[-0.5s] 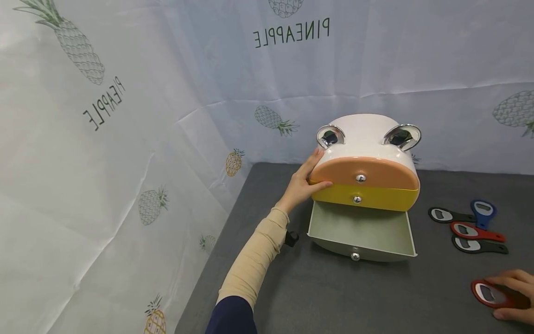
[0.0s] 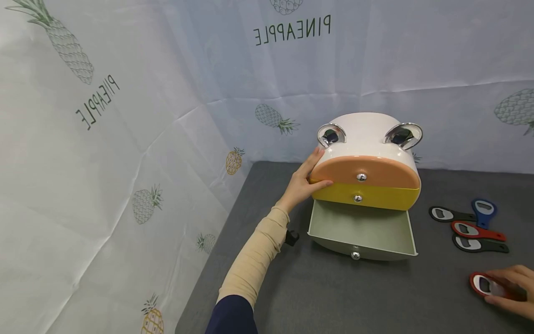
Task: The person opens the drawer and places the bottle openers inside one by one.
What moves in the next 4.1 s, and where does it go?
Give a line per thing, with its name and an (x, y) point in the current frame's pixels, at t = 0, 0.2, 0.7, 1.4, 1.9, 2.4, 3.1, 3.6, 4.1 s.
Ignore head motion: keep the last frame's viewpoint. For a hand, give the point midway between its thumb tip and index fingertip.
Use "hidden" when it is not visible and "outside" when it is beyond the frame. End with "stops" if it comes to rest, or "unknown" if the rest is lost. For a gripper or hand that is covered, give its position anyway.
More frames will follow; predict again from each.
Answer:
red bottle opener: (494, 288) (493, 280) (461, 253) (386, 221) (365, 224) (360, 230) (362, 234) stops
right hand: (495, 291) (491, 285) (453, 259) (381, 227) (361, 229) (357, 237) (361, 240) (362, 236) (380, 224)

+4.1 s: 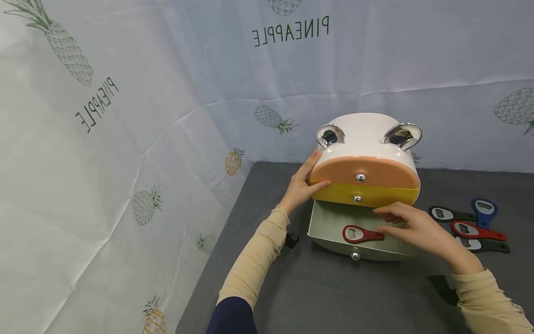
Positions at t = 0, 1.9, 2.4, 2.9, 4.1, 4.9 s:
black bottle opener: (481, 245) hidden hidden (467, 228) (356, 225) (354, 231)

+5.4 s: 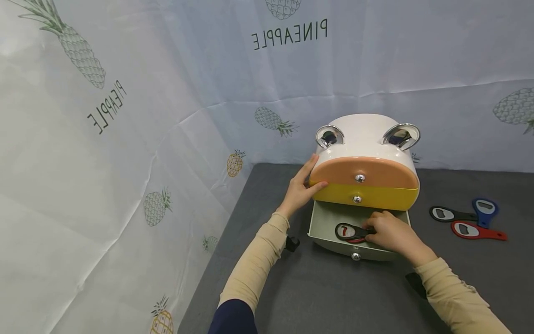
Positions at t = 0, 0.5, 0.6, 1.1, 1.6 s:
right hand: (366, 238) (363, 233) (363, 231) (393, 218) (452, 205)

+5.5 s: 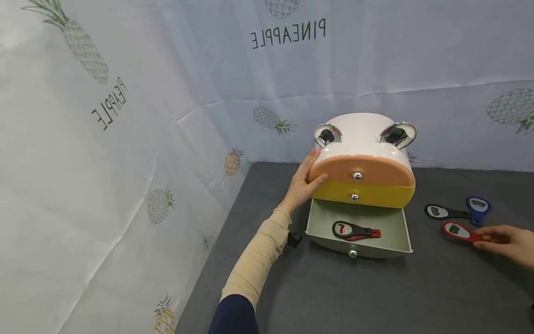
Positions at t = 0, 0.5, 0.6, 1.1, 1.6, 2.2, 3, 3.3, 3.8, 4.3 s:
red bottle opener: (466, 234) (450, 218) (441, 216) (391, 217) (355, 226) (351, 228) stops
right hand: (482, 237) (463, 225) (454, 222) (403, 224) (365, 232) (358, 233) (358, 228) (372, 221) (431, 198) (452, 202)

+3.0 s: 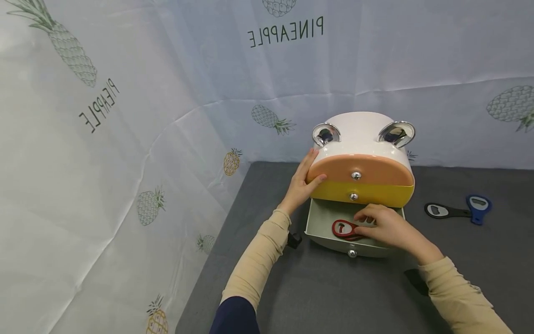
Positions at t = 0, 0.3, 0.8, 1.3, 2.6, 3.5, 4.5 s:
black bottle opener: (446, 212) (446, 212) (446, 212) (446, 212) (447, 210) (440, 211) (357, 218)
right hand: (357, 228) (371, 221) (431, 197) (452, 201) (465, 218) (463, 220) (373, 226)

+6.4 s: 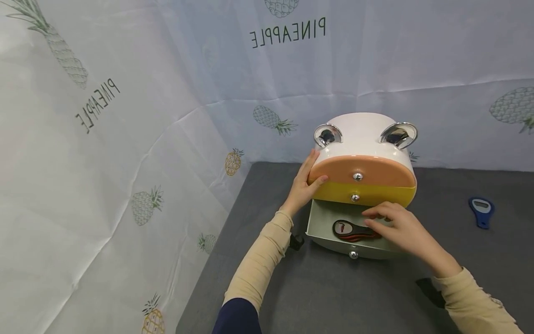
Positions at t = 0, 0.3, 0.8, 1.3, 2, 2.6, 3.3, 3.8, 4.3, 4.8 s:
blue bottle opener: (481, 210) (481, 210) (481, 210) (481, 210) (485, 209) (479, 207) (471, 184) (420, 195) (355, 222) (343, 222)
right hand: (367, 222) (399, 203) (489, 166) (506, 185) (499, 209) (506, 211) (489, 188) (440, 202) (371, 229) (357, 230)

